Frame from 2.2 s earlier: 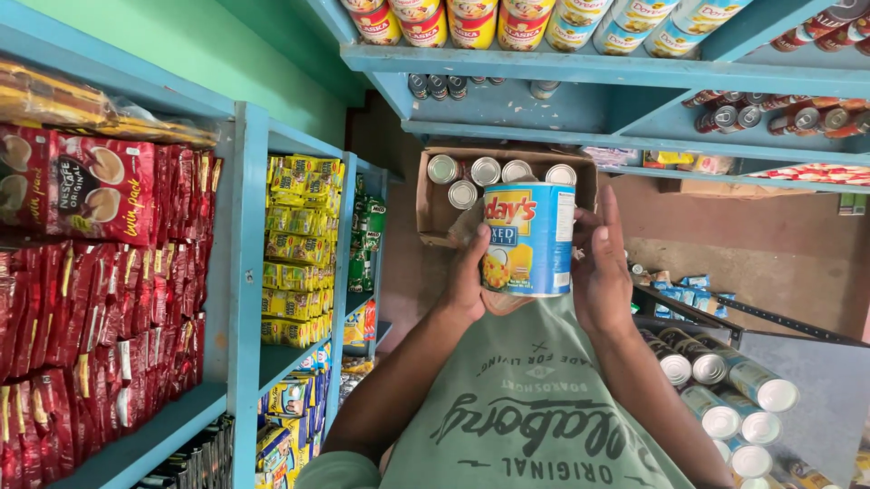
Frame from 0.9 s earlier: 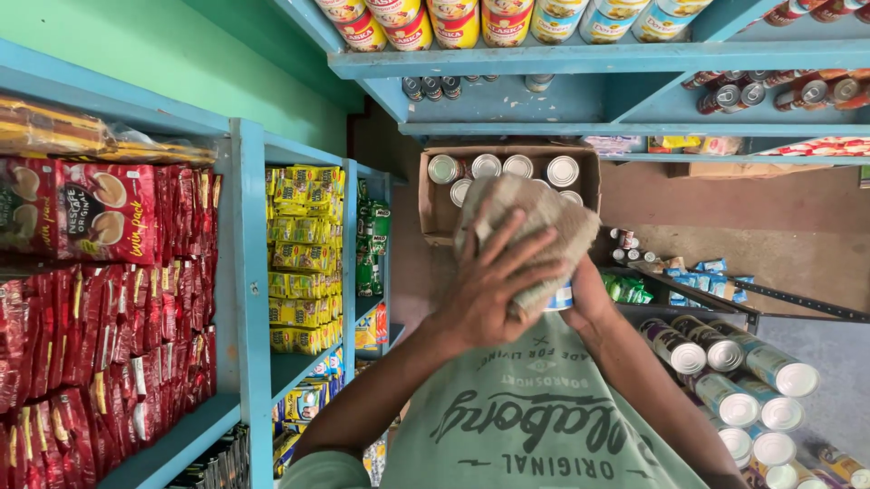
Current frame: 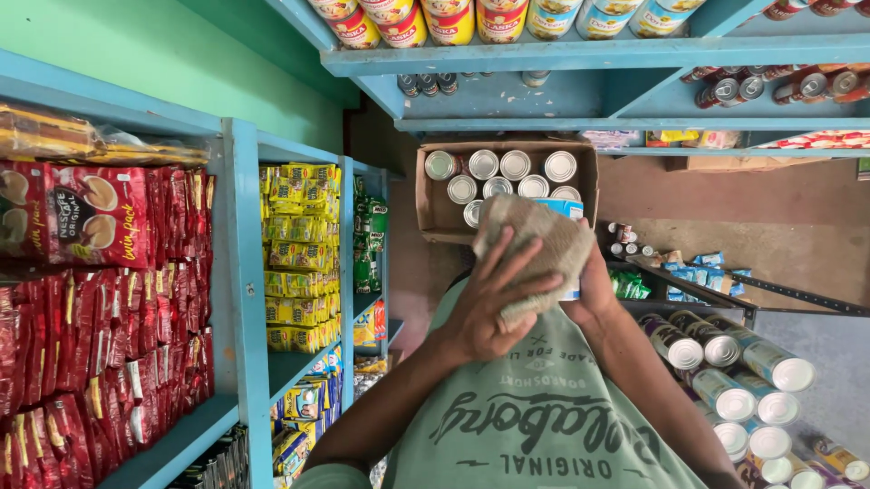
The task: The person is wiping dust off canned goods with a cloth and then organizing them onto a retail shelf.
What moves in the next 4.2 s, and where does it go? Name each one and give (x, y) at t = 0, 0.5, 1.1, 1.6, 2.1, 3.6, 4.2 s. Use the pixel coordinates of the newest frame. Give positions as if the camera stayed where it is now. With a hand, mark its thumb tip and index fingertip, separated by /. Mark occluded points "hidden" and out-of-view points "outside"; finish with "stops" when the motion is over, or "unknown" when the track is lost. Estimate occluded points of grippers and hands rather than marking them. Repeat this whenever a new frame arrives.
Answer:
large blue Today's mixed fruit can: (557, 238) (537, 252) (542, 251) (551, 266) (531, 248) (553, 247) (549, 235)
beige wiping cloth: (534, 247) (487, 212) (491, 216) (511, 220) (480, 230) (519, 239) (497, 204)
left hand: (537, 317)/(561, 282) (481, 245)/(495, 209) (492, 256)/(500, 210) (532, 283)/(547, 237) (495, 234)/(496, 197) (545, 304)/(555, 262) (496, 217)/(518, 234)
right hand: (594, 223)/(547, 225) (592, 220)/(549, 220) (587, 227)/(546, 221) (583, 234)/(542, 232) (561, 229)/(548, 212) (590, 217)/(549, 212) (612, 211)/(538, 208)

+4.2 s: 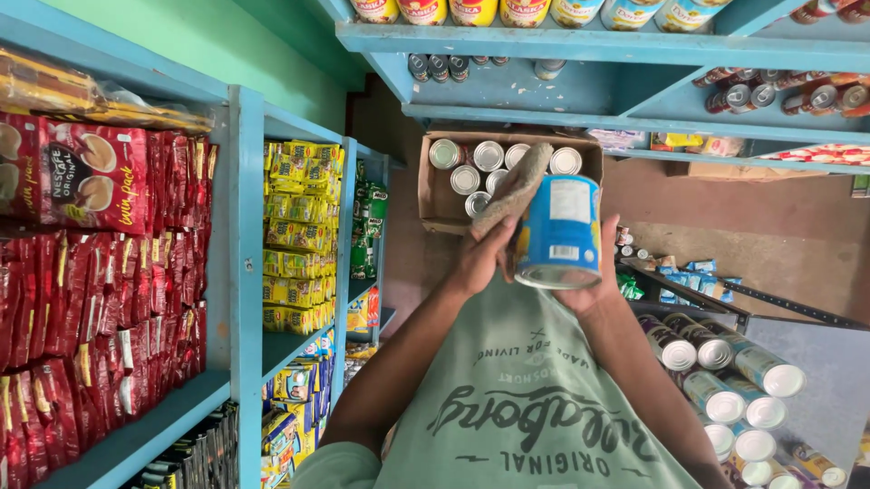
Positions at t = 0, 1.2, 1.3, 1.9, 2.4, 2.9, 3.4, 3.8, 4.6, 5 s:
large blue Today's mixed fruit can: (559, 232) (545, 238) (544, 241) (543, 254) (566, 257) (562, 254) (561, 260) stops
beige wiping cloth: (513, 197) (489, 213) (486, 218) (489, 231) (503, 240) (511, 220) stops
left hand: (511, 210)/(531, 228) (508, 204)/(528, 206) (500, 210)/(523, 213) (505, 223)/(524, 226) (521, 215)/(536, 232) (525, 221)/(535, 208) (528, 223)/(540, 211) (522, 224)/(533, 209) stops
right hand: (625, 211)/(550, 204) (579, 193)/(558, 175) (575, 195)/(547, 179) (572, 208)/(554, 192) (586, 212)/(568, 209) (586, 214)/(566, 214) (590, 218)/(568, 220) (589, 222)/(566, 223) stops

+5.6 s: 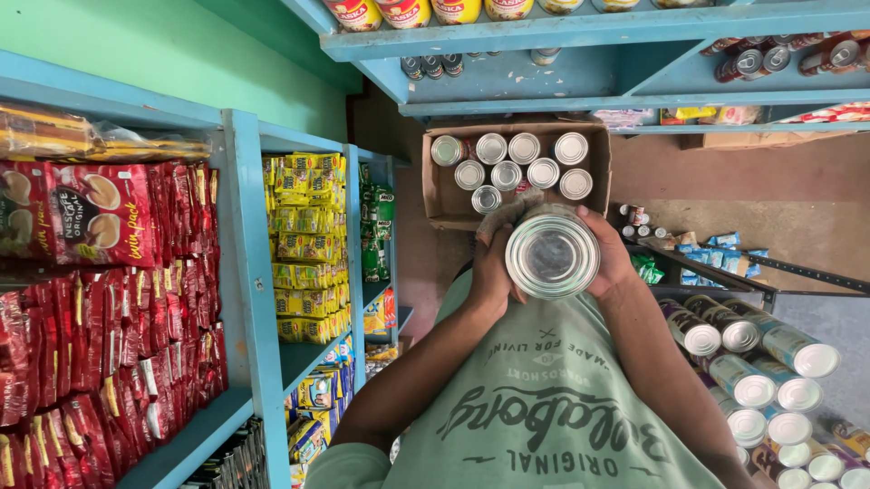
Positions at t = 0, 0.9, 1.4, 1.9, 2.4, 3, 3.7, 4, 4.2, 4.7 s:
large blue Today's mixed fruit can: (552, 251) (585, 232) (595, 241) (580, 231) (579, 221) (576, 259) (610, 184) (654, 123) (690, 97) (400, 240)
beige wiping cloth: (500, 217) (488, 210) (554, 218) (551, 261) (549, 257) (526, 233) (536, 163) (574, 208) (642, 183) (145, 0)
left hand: (515, 222)/(528, 205) (467, 216)/(477, 190) (556, 277)/(576, 220) (578, 317)/(568, 260) (588, 293)/(597, 260) (542, 240)/(563, 231) (623, 277)/(543, 111) (653, 214)/(598, 207) (721, 262)/(698, 170) (503, 411)/(246, 308)
right hand: (583, 212)/(567, 221) (597, 218)/(562, 203) (607, 213)/(576, 191) (618, 210)/(592, 183) (607, 224)/(586, 194) (612, 249)/(593, 212) (586, 262)/(610, 147) (622, 215)/(652, 117) (604, 195)/(734, 81) (540, 236)/(608, 184)

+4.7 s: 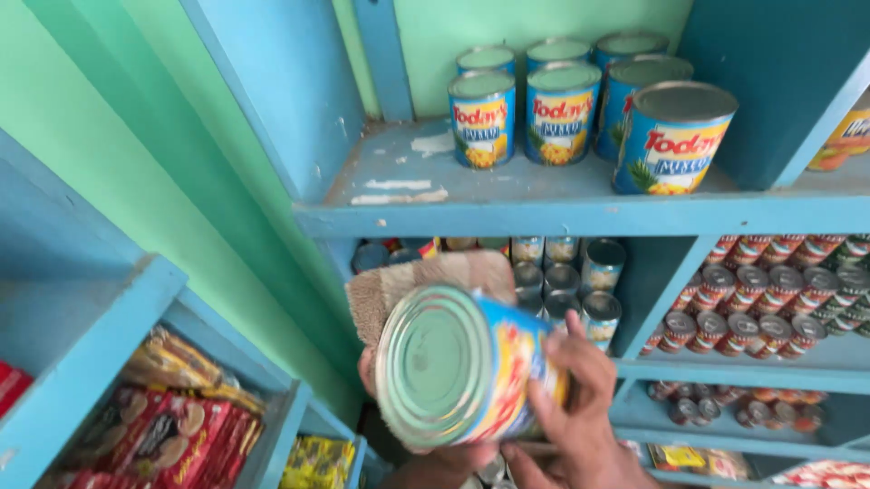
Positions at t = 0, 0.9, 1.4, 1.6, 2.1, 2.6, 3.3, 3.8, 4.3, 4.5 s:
large blue Today's mixed fruit can: (469, 369) (585, 120) (554, 127) (510, 143) (494, 160) (508, 161) stops
beige wiping cloth: (415, 283) (528, 119) (509, 116) (468, 125) (454, 138) (466, 145) stops
left hand: (520, 473)/(404, 388) (573, 159)/(532, 93) (585, 167)/(510, 77) (544, 165)/(479, 84) (517, 180)/(466, 116) (530, 174)/(479, 122) stops
right hand: (533, 383)/(555, 352) (538, 171)/(638, 78) (520, 183)/(607, 85) (519, 203)/(563, 113) (558, 140)/(565, 80) (557, 145)/(560, 84) (553, 147)/(561, 88) (550, 148)/(565, 87) (553, 147)/(567, 82) (561, 136)/(570, 68)

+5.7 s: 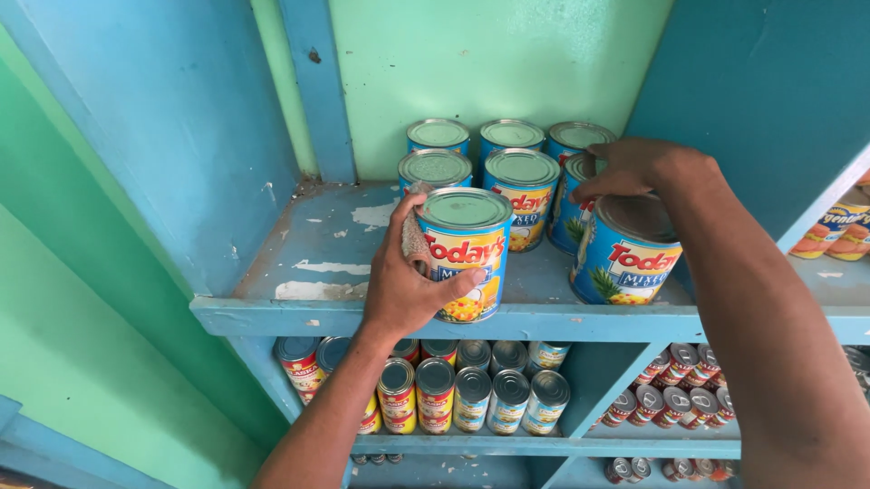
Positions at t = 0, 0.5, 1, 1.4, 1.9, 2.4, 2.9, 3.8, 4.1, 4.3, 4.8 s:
large blue Today's mixed fruit can: (464, 254) (466, 253) (467, 253) (464, 252) (403, 245) (406, 250) (406, 246) (410, 241) (448, 230) (494, 226) (534, 225)
beige wiping cloth: (415, 228) (417, 228) (418, 230) (415, 229) (351, 220) (353, 225) (354, 225) (359, 215) (398, 206) (448, 196) (488, 191)
large blue Today's mixed fruit can: (579, 204) (582, 201) (580, 200) (579, 197) (620, 182) stops
left hand: (487, 280)/(427, 196) (479, 279)/(430, 198) (479, 279)/(428, 198) (477, 280)/(426, 201) (426, 274)/(357, 195) (422, 283)/(365, 198) (421, 277)/(364, 193) (422, 266)/(368, 190) (470, 256)/(406, 177) (516, 248)/(453, 171) (554, 258)/(498, 175)
right hand: (568, 207)/(595, 154) (582, 199)/(599, 154) (583, 199)/(602, 161) (584, 198)/(601, 151) (430, 182)/(443, 129) (440, 177)/(430, 148) (444, 178)/(437, 150) (499, 175)/(497, 109) (509, 331)/(523, 264) (523, 316)/(532, 282) (534, 301)/(580, 242)

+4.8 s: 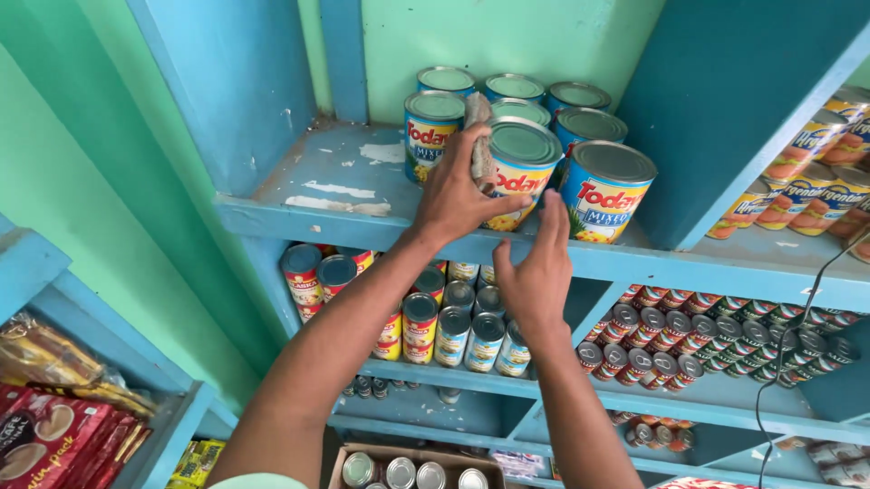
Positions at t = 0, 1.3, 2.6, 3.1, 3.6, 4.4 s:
beige wiping cloth: (480, 140) (474, 160) (483, 162) stops
right hand: (511, 241)/(552, 189) (494, 226)/(564, 172) (504, 221)/(572, 167) (505, 220)/(571, 170) (512, 223)/(581, 166) (513, 222)/(579, 167)

